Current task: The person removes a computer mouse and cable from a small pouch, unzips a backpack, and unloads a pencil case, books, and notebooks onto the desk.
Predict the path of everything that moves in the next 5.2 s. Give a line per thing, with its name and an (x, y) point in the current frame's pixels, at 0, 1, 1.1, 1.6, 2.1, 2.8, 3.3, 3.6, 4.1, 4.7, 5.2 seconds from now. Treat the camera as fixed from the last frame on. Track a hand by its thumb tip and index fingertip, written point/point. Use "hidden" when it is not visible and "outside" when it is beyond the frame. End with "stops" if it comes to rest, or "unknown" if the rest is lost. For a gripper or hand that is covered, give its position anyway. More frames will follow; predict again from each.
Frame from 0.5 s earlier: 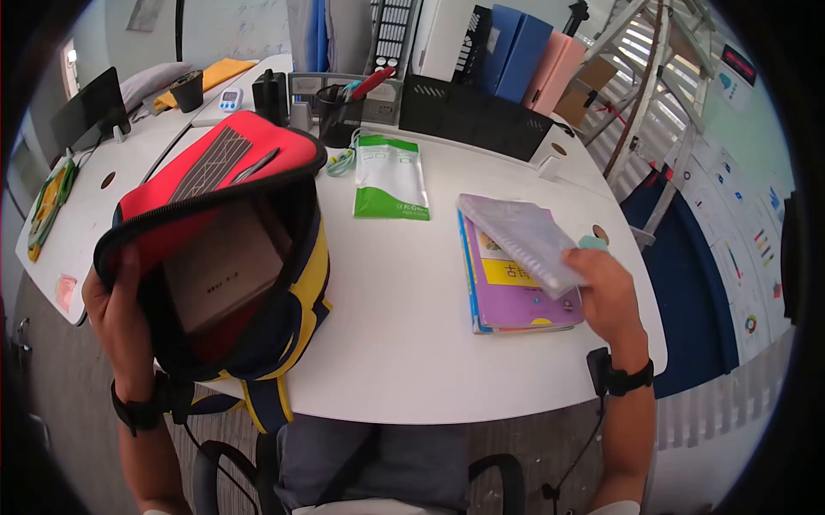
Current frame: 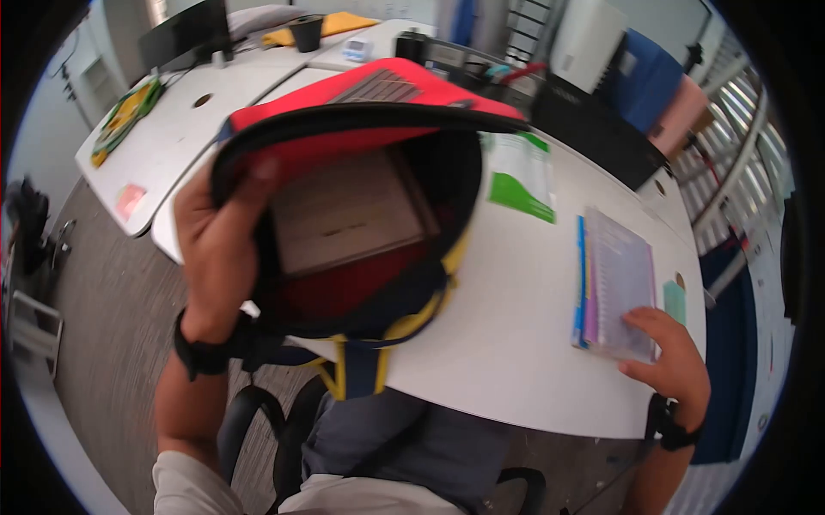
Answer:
red, navy and yellow backpack: (361, 212) (288, 170) (288, 169) (302, 178) (351, 206) (350, 206) (326, 217) (304, 203) (302, 198) (314, 191) (354, 204)
translucent spiral notebook: (621, 283) (600, 287) stops
cream paperback book: (348, 212) (319, 222) (314, 226) (300, 213) (684, 255) (651, 281) (598, 281) stops
worn beige paperback book: hidden hidden hidden hidden (348, 210) (348, 210) (348, 210) (348, 210) (339, 225) (371, 239) (682, 234)
left hand: (267, 167)/(275, 147) (250, 166)/(259, 150) (252, 163)/(259, 149) (244, 146)/(257, 146) (228, 153)/(242, 131) (219, 161)/(231, 138) (262, 170)/(270, 154) (262, 172)/(268, 162) (263, 170)/(269, 156) (256, 159)/(269, 161) (226, 166)/(239, 147)
right hand: (630, 365)/(633, 321) (370, 257)/(324, 206) (371, 255)/(323, 211) (423, 211)/(368, 188) (716, 302)/(731, 273) (654, 350)/(647, 323) (628, 321)/(621, 307) (372, 276)/(353, 248) (358, 254)/(329, 224) (476, 232)/(424, 194) (746, 298)/(755, 274)

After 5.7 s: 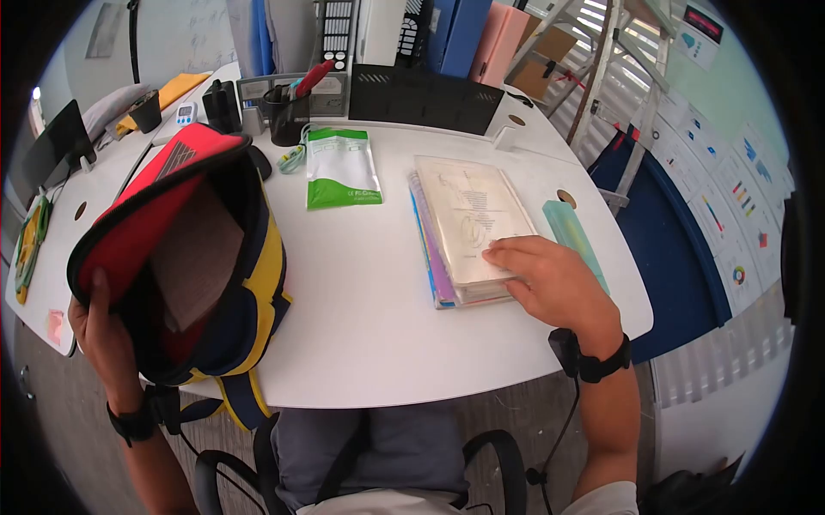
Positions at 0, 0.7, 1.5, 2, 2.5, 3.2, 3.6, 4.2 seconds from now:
red, navy and yellow backpack: (191, 264) (131, 286) (125, 283) (133, 271) (181, 262) (151, 276) (130, 280) (88, 255)
white paperback with printed text: (197, 255) (197, 255) (185, 277) (161, 286) (505, 111) (476, 222) (463, 210) (463, 210)
left hand: (94, 275)/(102, 259) (100, 273)/(106, 264) (93, 272)/(104, 268) (95, 273)/(103, 265) (95, 279)/(103, 258) (46, 272)/(54, 252) (21, 264)/(29, 255) unknown
right hand: (517, 277)/(500, 255) (198, 301)/(181, 287) (203, 289)/(175, 272) (203, 272)/(165, 262) (602, 181)/(606, 147) (496, 292)/(499, 255) (463, 295)/(465, 261) (386, 307)/(372, 295)

